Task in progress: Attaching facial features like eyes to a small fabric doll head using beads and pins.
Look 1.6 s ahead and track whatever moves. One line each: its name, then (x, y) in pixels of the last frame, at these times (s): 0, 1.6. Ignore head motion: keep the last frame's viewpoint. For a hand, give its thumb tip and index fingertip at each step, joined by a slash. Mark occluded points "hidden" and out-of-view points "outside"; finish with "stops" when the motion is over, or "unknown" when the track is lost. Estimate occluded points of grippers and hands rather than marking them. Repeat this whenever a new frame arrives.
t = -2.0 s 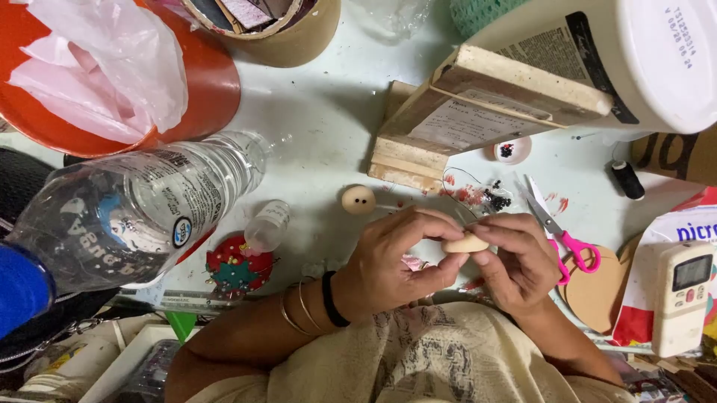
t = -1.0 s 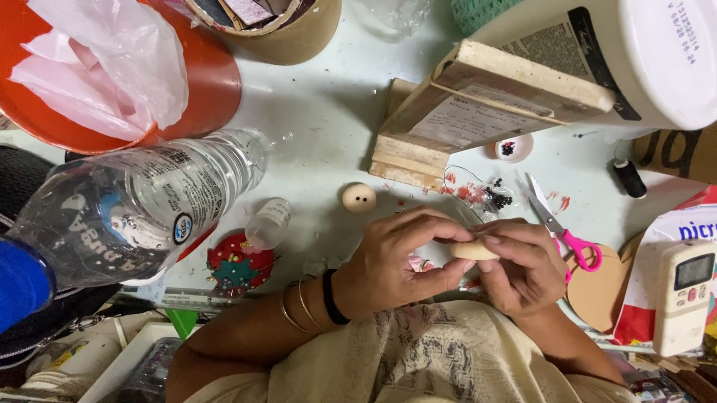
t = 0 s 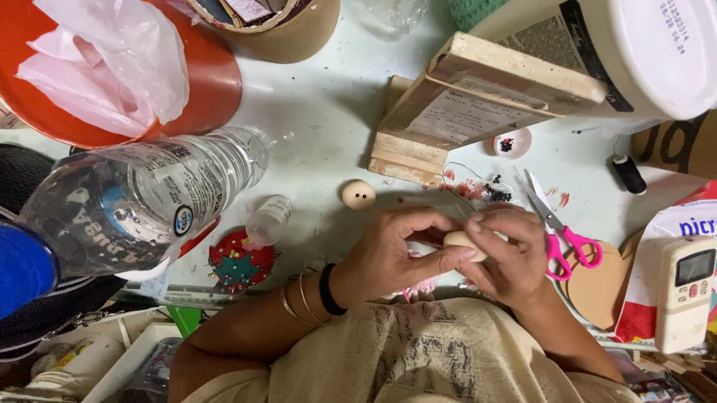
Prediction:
right hand: (452, 252)/(474, 222) (452, 255)/(458, 219)

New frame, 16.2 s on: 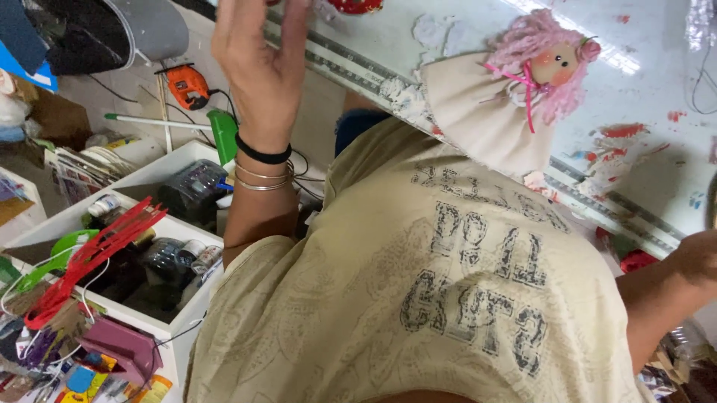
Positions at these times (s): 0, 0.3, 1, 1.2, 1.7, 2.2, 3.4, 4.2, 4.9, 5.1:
thin metal pin: hidden hidden hidden hidden hidden (653, 109) (706, 108) hidden hidden hidden
left hand: outside outside (616, 158)/(610, 155) (643, 141)/(639, 140) (649, 125)/(670, 122) (641, 119)/(633, 115) (671, 100)/(677, 97) outside outside outside

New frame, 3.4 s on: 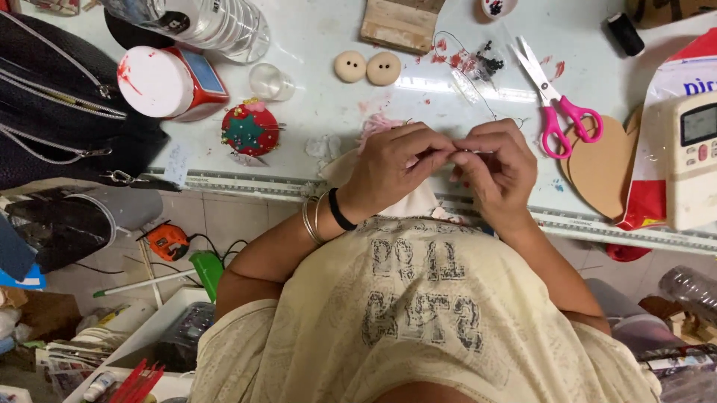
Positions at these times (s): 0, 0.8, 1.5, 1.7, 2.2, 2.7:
left hand: (449, 154)/(449, 151) (346, 110)/(345, 107) (334, 92)/(340, 107) (335, 93)/(341, 109) (337, 96)/(343, 110) (340, 97)/(344, 110)
right hand: (461, 152)/(461, 143) (601, 114)/(593, 111) (569, 109)/(564, 102) (567, 107)/(562, 101) (559, 104)/(556, 96) (551, 106)/(547, 101)

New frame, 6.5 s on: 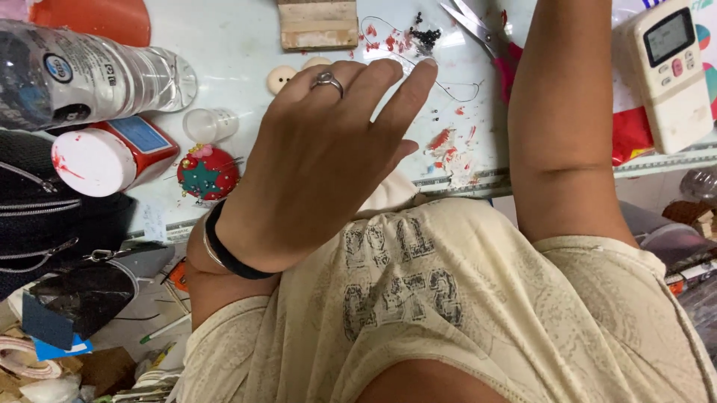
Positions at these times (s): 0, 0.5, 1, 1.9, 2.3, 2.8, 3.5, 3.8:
beige fabric doll head: hidden hidden outside (424, 22) (407, 29) (401, 39) (422, 39) (441, 55)
left hand: (404, 145)/(423, 68) (403, 140)/(418, 58) (381, 6)/outside (421, 71)/(405, 3) (400, 62)/(382, 10) (404, 56)/(397, 14) (426, 74)/outside (441, 89)/(435, 17)

